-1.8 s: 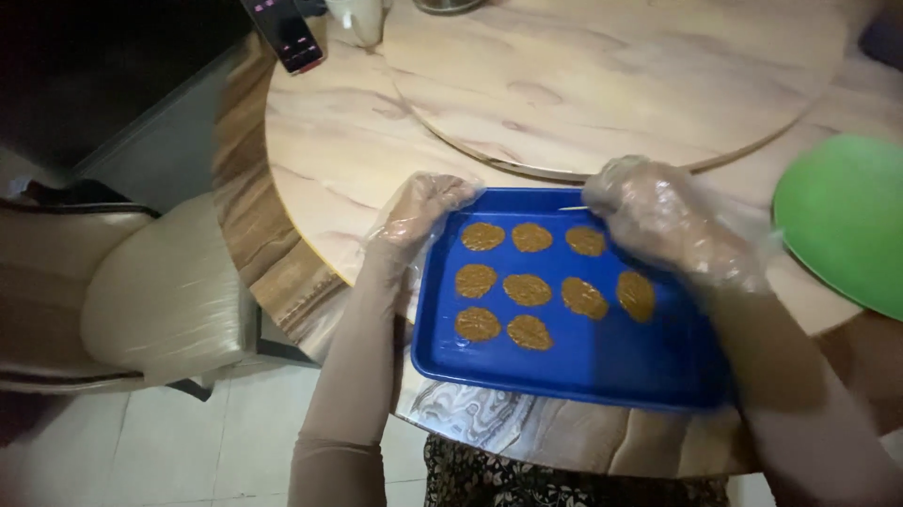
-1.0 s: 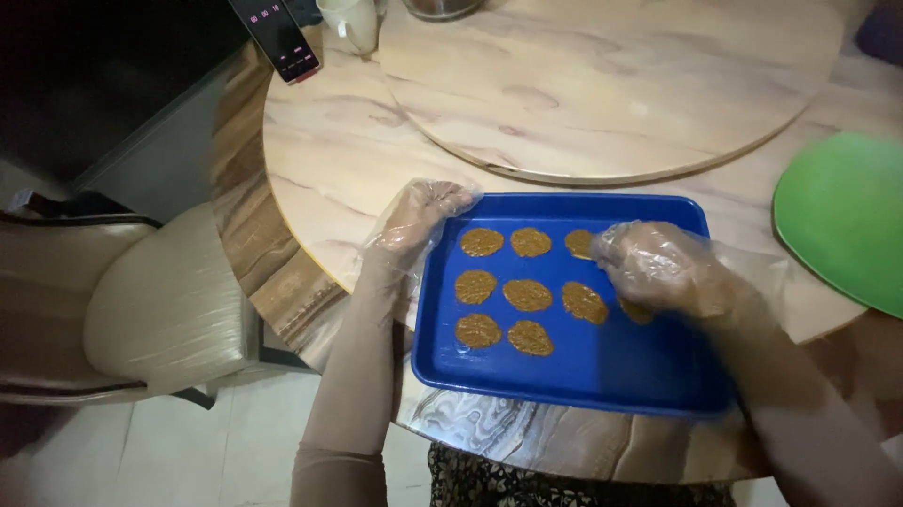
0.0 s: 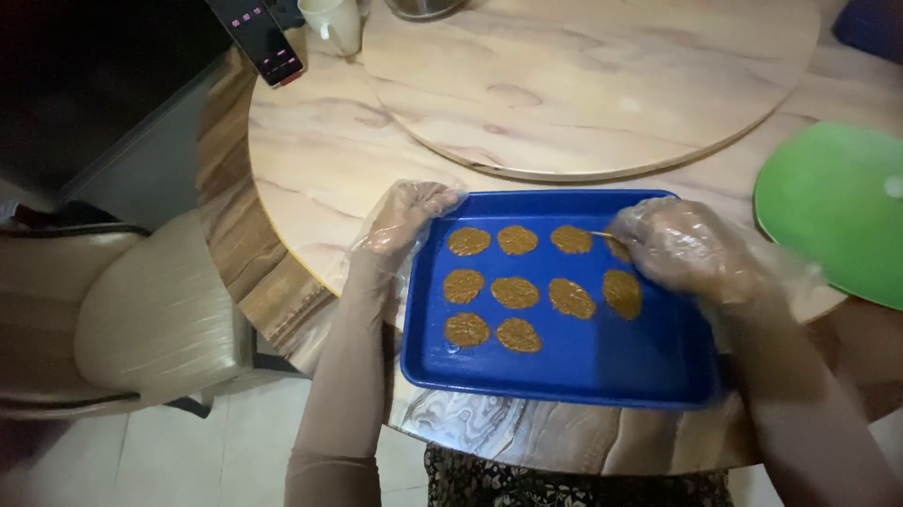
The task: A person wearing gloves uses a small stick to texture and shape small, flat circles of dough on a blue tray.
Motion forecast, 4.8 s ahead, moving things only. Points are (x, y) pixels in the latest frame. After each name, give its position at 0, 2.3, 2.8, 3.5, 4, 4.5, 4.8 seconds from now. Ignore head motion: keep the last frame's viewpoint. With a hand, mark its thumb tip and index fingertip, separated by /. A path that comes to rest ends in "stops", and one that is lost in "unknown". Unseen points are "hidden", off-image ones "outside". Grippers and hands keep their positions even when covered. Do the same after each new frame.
small wooden toothpick: (602, 234) (621, 223) (615, 224) (636, 267) (634, 258) (642, 268) (644, 263)
right hand: (633, 263)/(641, 262) (675, 230)/(698, 232) (653, 239)/(636, 237) (678, 270)/(672, 250) (667, 279)/(654, 251) (666, 286)/(660, 256) (677, 285)/(687, 248)

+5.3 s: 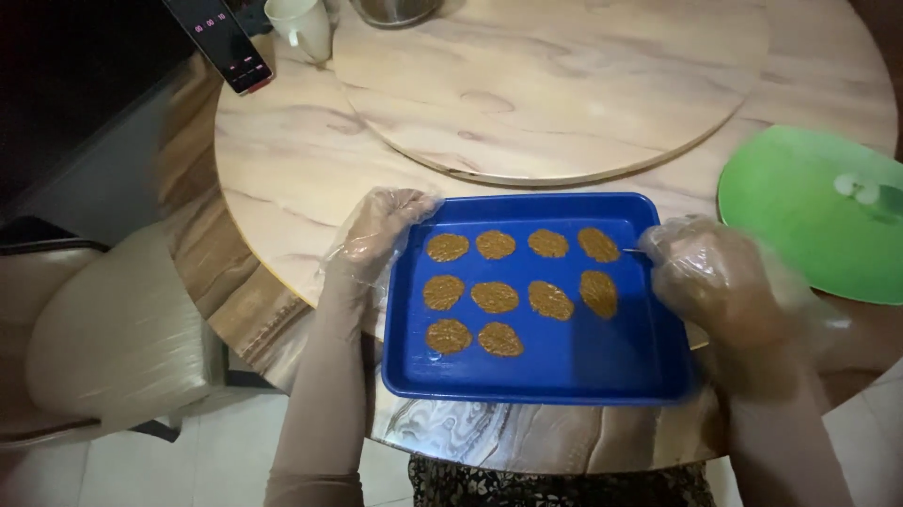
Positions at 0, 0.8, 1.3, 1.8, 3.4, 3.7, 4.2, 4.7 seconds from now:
small wooden toothpick: (634, 251) (606, 230) hidden hidden (591, 224) (587, 231) (597, 223) (604, 223)
left hand: (439, 199)/(419, 223) (441, 206)/(445, 213) (444, 205)/(450, 214) (449, 202)/(446, 202) (431, 185)/(438, 192) (437, 200)/(435, 211) stops
right hand: (655, 277)/(661, 246) (639, 230)/(631, 236) (753, 88)/(764, 80) (686, 136)/(677, 129) (623, 232)/(588, 217) (626, 244)/(589, 222) (627, 233)/(597, 213) (636, 232)/(600, 217)

